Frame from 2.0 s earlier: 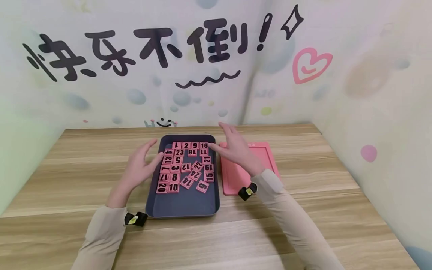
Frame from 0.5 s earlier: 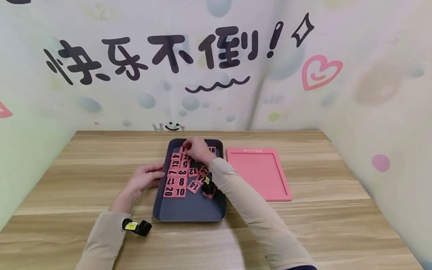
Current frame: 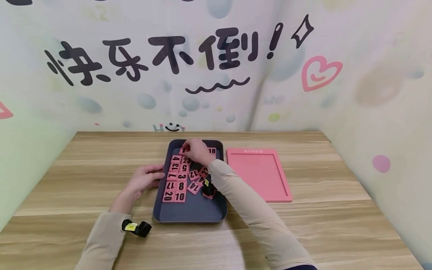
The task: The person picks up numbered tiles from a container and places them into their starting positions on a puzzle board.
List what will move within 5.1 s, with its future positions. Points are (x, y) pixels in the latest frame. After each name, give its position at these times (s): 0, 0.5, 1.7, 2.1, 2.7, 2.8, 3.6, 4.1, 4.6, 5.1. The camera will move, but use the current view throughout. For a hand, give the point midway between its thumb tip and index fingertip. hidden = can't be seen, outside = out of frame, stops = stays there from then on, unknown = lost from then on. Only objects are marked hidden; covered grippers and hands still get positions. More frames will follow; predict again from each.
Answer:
pink number 1 tile: (184, 151) (183, 153) (202, 145) (221, 147) (237, 156) (238, 158) (241, 162) (240, 162) (238, 161) (236, 157)
right hand: (182, 150) (182, 153) (198, 145) (217, 146) (234, 156) (236, 158) (236, 165) (240, 166) (242, 162) (241, 161)

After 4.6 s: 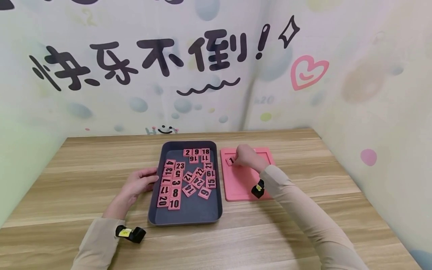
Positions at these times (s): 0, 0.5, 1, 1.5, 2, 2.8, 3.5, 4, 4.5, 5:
pink number 2 tile: (187, 152) (187, 152) (187, 152) (187, 152) (187, 152) (187, 154) (186, 156) (191, 148) (215, 149) (236, 156)
right hand: (236, 162) (234, 161) (222, 151) (193, 147) (185, 149) (183, 153) (184, 156) (189, 149) (212, 150) (233, 156)

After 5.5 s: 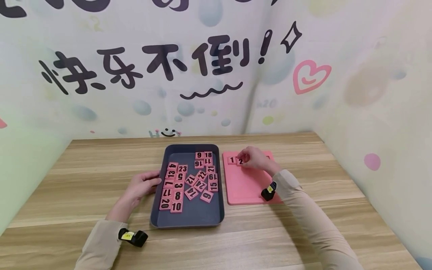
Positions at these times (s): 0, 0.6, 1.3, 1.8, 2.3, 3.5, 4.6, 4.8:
right hand: (239, 162) (240, 159) (204, 153) (190, 158) (191, 155) (191, 162) (197, 149) (193, 150)

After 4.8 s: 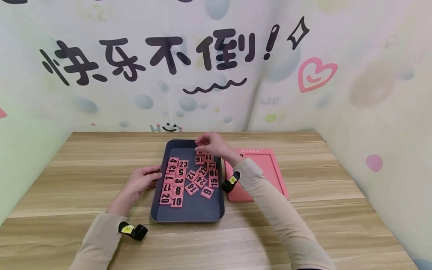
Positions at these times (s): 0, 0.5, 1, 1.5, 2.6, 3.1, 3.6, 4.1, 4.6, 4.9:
pink number 3 tile: (179, 181) (179, 181) (179, 181) (179, 181) (179, 181) (178, 181) (179, 181) (179, 181) (185, 173) (196, 166)
right hand: (195, 146) (190, 148) (188, 151) (186, 155) (178, 180) (177, 181) (177, 182) (177, 182) (183, 173) (195, 166)

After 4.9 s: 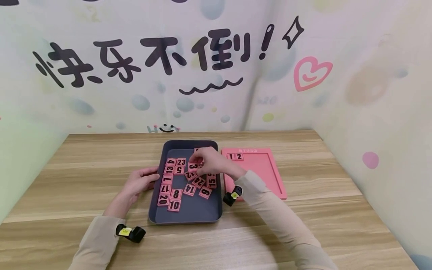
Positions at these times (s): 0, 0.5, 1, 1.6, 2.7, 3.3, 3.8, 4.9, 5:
pink number 3 tile: (193, 167) (219, 163) (238, 165) (253, 170) (253, 166) (248, 157) stops
right hand: (192, 167) (218, 164) (238, 166) (252, 171) (253, 168) (249, 157) (249, 157) (186, 140) (182, 142)

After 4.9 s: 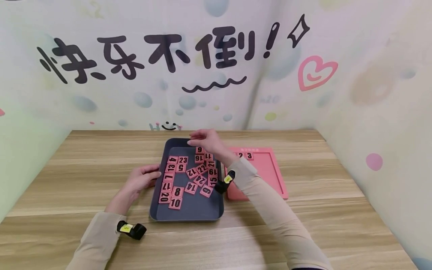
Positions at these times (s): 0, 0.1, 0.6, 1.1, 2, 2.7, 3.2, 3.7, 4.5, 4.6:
pink number 4 tile: (173, 160) (173, 160) (173, 160) (172, 160) (173, 159) (173, 158) (175, 150) (193, 146) (227, 150) (231, 151)
right hand: (188, 139) (184, 140) (174, 149) (173, 156) (173, 158) (174, 159) (177, 152) (193, 147) (227, 152) (232, 153)

